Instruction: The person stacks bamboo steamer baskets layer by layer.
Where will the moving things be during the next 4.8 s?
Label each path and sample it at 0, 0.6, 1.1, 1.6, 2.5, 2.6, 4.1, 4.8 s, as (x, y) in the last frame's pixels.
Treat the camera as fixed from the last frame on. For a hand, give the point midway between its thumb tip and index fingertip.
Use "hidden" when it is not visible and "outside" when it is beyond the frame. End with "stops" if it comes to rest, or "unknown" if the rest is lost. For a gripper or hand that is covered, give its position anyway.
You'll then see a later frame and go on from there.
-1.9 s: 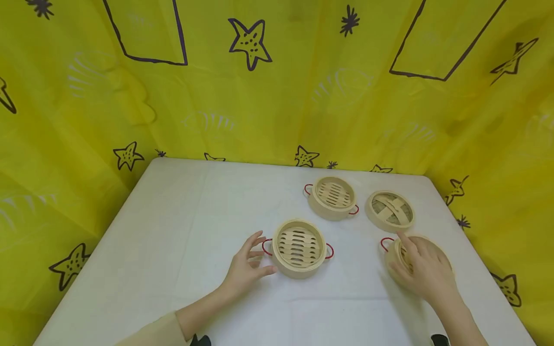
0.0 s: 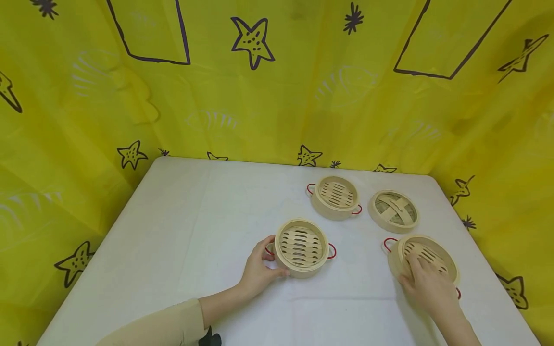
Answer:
bamboo steamer basket with red handles: (424, 263) (424, 263) (422, 260) (415, 251) (377, 231) (374, 230) (316, 230) (308, 234)
right hand: (409, 273) (409, 272) (408, 269) (402, 262) (369, 249) (366, 248) (312, 253) (303, 258)

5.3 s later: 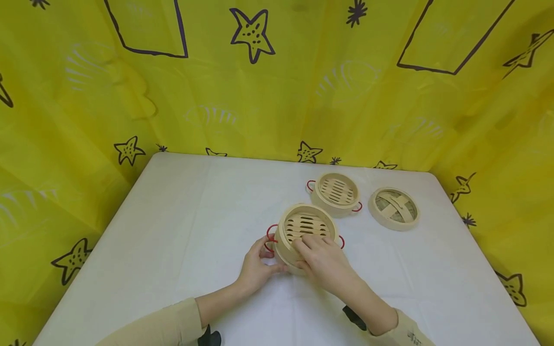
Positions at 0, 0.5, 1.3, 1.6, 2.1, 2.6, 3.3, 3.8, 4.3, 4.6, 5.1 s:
right hand: (299, 258) (298, 259) (296, 258) (297, 257) (302, 254) (324, 224) (342, 206) (340, 205) stops

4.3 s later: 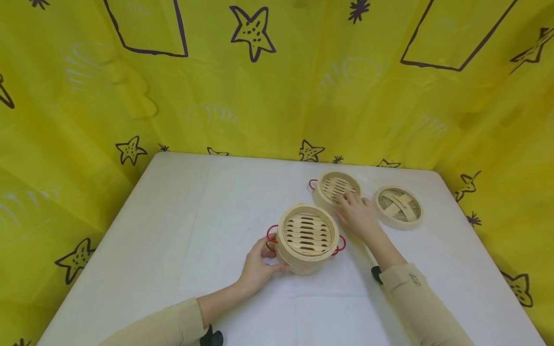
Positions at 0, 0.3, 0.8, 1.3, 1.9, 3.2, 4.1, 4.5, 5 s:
bamboo steamer basket with red handles: (338, 192) (337, 192) (337, 192) (337, 193) (337, 193) (341, 179) (336, 178) (333, 185) (326, 194)
right hand: (340, 205) (339, 206) (339, 207) (339, 208) (339, 208) (345, 200) (342, 203) (338, 210) (334, 219)

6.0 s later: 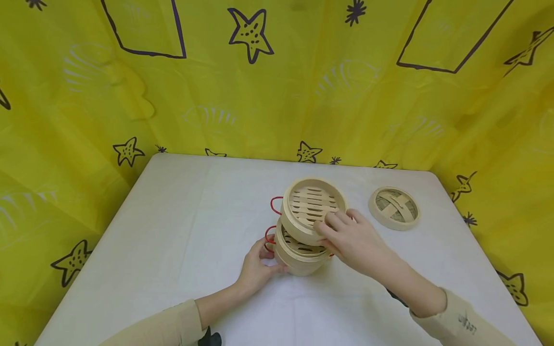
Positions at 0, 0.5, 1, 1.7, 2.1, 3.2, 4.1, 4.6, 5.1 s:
bamboo steamer basket with red handles: (313, 210) (311, 218) (311, 222) stops
right hand: (323, 238) (321, 247) (322, 250) (321, 253) (321, 253) (322, 253) (334, 233) (367, 198) (396, 190)

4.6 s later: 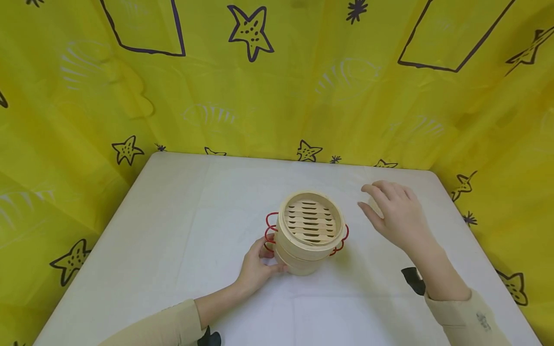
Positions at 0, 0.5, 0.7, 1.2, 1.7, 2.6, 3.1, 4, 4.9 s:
woven bamboo steamer lid: (394, 207) (394, 207) (394, 207) (394, 207) (394, 206) (395, 206) (394, 206) (393, 206) (383, 195)
right hand: (368, 197) (396, 190) (405, 190) (410, 194) (403, 195) (400, 198) (401, 199) (401, 197) (392, 191)

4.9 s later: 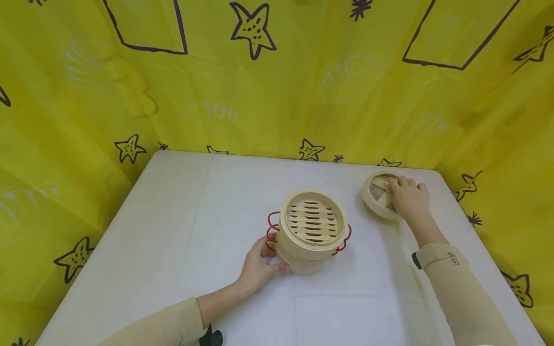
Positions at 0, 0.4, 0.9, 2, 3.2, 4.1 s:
woven bamboo steamer lid: (386, 195) (378, 187) (370, 182) (355, 178) (328, 198) (317, 212)
right hand: (395, 190) (388, 179) (379, 172) (365, 168) (340, 187) (325, 202)

